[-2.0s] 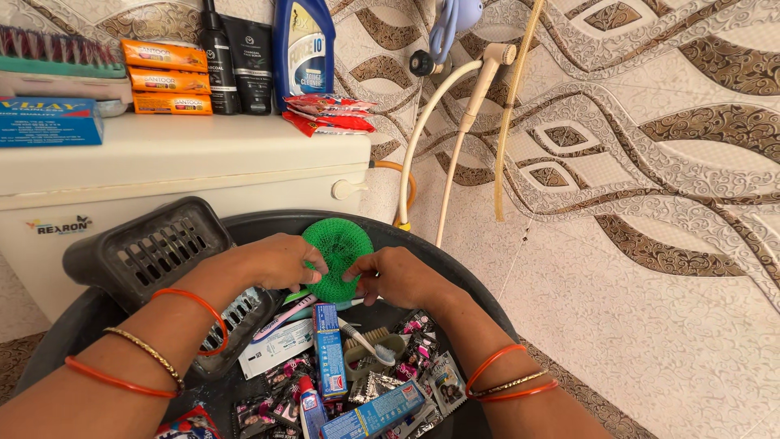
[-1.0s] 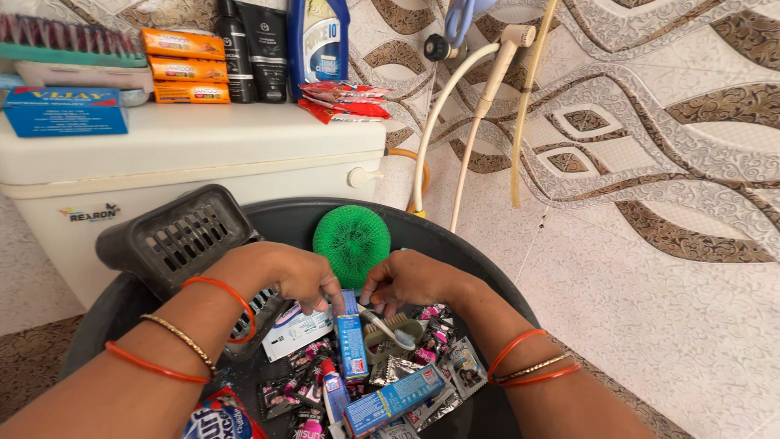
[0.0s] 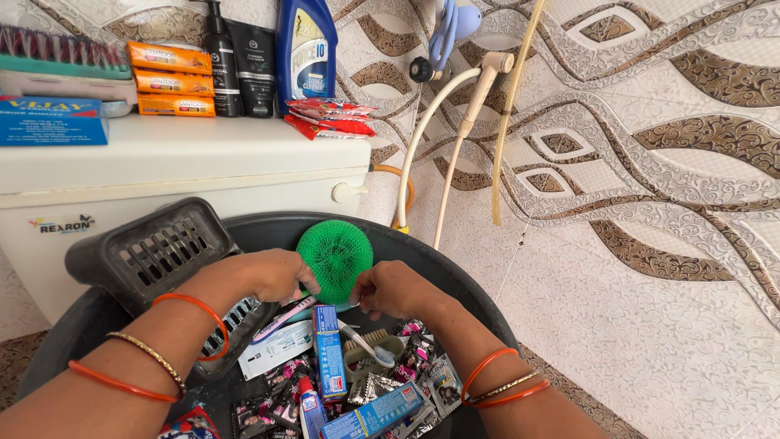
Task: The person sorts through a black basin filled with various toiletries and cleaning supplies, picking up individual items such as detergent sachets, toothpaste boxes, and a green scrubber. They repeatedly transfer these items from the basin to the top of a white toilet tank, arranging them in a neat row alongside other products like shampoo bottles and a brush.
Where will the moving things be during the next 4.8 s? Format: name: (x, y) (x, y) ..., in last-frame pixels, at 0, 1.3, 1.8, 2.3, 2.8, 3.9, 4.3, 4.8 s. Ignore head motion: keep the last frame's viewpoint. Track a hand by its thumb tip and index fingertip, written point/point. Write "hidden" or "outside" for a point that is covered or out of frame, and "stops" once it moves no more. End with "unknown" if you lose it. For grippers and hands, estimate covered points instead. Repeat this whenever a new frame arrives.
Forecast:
green round scrubber: (334, 260) (334, 260) (334, 260) (338, 267) (329, 270) (368, 231) (371, 259) (369, 226)
bunch of colourful toothbrushes: (299, 310) (294, 312) (300, 314) (300, 314) (300, 314) (300, 314) (300, 314) (337, 300)
left hand: (281, 294)/(316, 290) (277, 319)/(317, 307) (276, 318)/(323, 309) (290, 278)/(327, 271) (319, 267)/(353, 256) (305, 270)/(351, 259) (302, 272)/(344, 262) (288, 311)/(302, 306)
right hand: (365, 306)/(357, 303) (342, 340)/(320, 336) (390, 325)/(377, 317) (362, 305)/(355, 268) (343, 292)/(342, 273) (392, 253)/(380, 243) (393, 269)/(385, 269) (391, 245)/(380, 238)

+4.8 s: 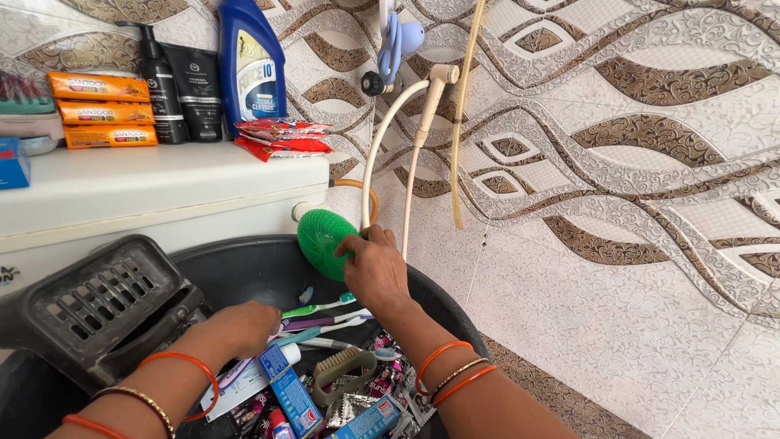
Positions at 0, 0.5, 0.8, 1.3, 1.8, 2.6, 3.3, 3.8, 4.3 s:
green round scrubber: (328, 244) (335, 239) (330, 242) (321, 289) stops
bunch of colourful toothbrushes: (305, 322) (306, 324) (312, 329) (315, 332) (314, 332) (289, 330) (300, 337) (327, 333) (324, 337)
left hand: (254, 340)/(270, 332) (249, 342)/(261, 333) (265, 341)/(282, 335) (273, 337)/(290, 335) (266, 325)/(276, 324) (218, 338)/(231, 328) (251, 324)/(257, 323) (295, 338)/(317, 341) (305, 342)/(328, 329)
right hand: (353, 260)/(342, 254) (361, 255)/(348, 248) (361, 257)/(348, 250) (356, 293)/(339, 279) (355, 304)/(343, 305) (343, 334)/(314, 336) (348, 317)/(327, 315) (360, 340)/(346, 342) (363, 340)/(360, 337)

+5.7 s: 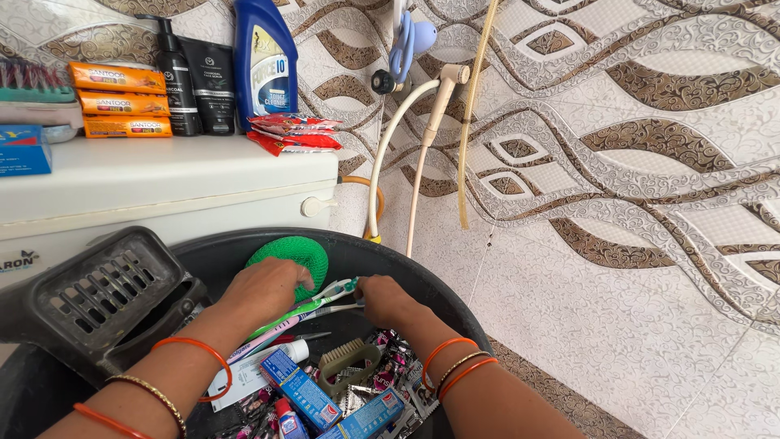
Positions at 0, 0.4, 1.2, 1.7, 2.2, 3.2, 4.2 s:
green round scrubber: (290, 266) (298, 276) (303, 276) (301, 277) (300, 279) (288, 291) (288, 291)
blue Colgate toothpaste box: (300, 389) (300, 389) (300, 389) (306, 393) (283, 411) hidden hidden
bunch of colourful toothbrushes: (302, 312) (285, 327) stops
left hand: (280, 292)/(308, 287) (274, 294)/(300, 294) (279, 291)/(298, 290) (270, 288)/(298, 284) (279, 280)/(298, 275) (272, 258)/(289, 255) outside/(136, 416)
right hand: (372, 307)/(361, 297) (332, 320)/(322, 320) (283, 365)/(285, 342) (272, 400)/(266, 360) (227, 426)/(209, 397) outside outside

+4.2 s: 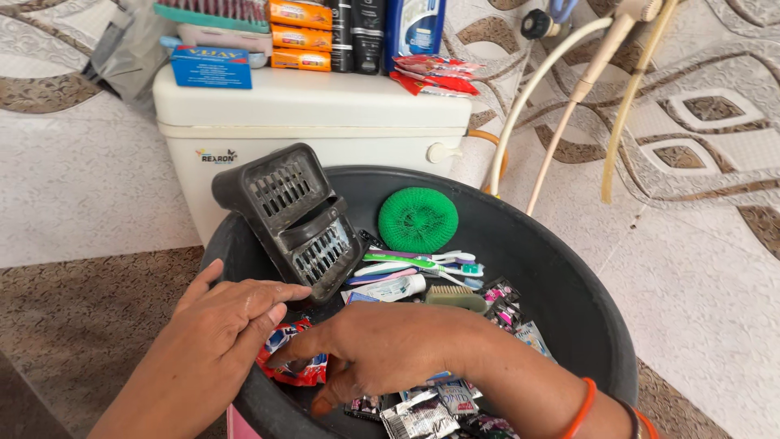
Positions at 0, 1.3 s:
red Surf Excel detergent packet: (292, 354) (315, 374)
left hand: (273, 314)/(297, 300) (277, 335)/(303, 313)
right hand: (325, 415)/(272, 370) outside/(325, 400)

